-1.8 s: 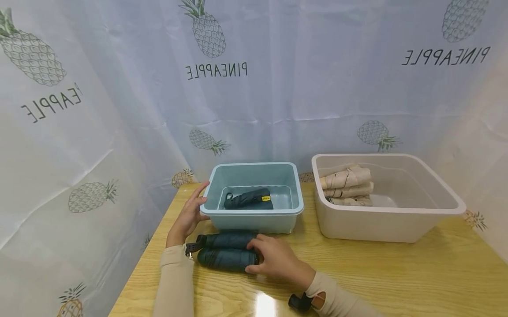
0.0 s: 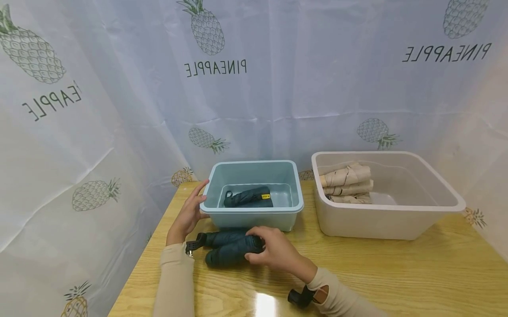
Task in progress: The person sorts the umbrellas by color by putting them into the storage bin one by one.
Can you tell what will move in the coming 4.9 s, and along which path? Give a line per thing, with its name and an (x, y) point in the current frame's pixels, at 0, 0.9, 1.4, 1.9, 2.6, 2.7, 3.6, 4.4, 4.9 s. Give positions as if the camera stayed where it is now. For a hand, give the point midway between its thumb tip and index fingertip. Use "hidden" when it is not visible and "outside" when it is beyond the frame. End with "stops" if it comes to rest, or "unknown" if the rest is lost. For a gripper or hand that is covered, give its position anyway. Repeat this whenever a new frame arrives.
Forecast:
dark teal folded umbrella: (234, 252) (236, 252) (239, 249) (242, 244) (256, 227) (258, 225) (267, 206) (265, 180) (256, 175)
right hand: (244, 250) (244, 250) (248, 244) (253, 239) (267, 223) (269, 221) (289, 202) (285, 177) (274, 168)

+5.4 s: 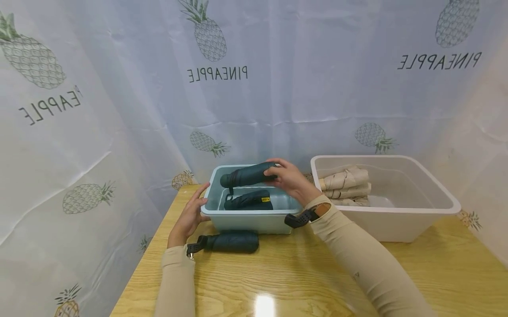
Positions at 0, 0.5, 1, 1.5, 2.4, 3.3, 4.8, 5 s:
dark teal folded umbrella: (249, 175) (249, 178) (248, 187) (252, 192) (255, 198) stops
right hand: (265, 168) (261, 169) (257, 175) (259, 182) (262, 175) (276, 208) (252, 247) (249, 245)

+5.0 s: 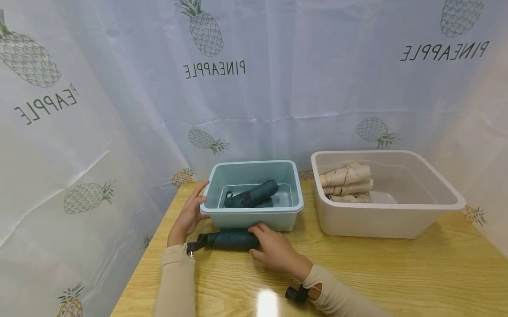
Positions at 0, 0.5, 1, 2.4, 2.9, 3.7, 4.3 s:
dark teal folded umbrella: (231, 240) (232, 240) (232, 242) (239, 244) (239, 247) (246, 230) (250, 218)
right hand: (248, 243) (247, 244) (247, 249) (246, 243) (248, 244) (262, 224) (268, 211)

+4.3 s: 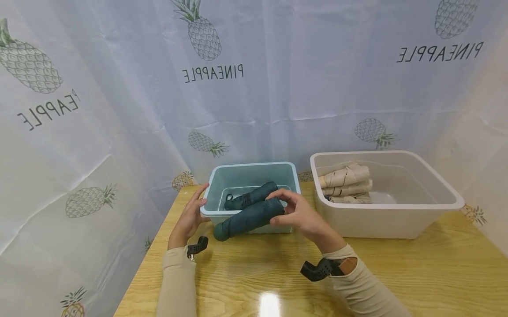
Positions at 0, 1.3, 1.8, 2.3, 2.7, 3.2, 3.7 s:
dark teal folded umbrella: (249, 219) (250, 178) (249, 175) (252, 181) (253, 184) (250, 184) (247, 186)
right hand: (267, 212) (270, 173) (267, 169) (268, 171) (267, 175) (267, 177) (273, 175)

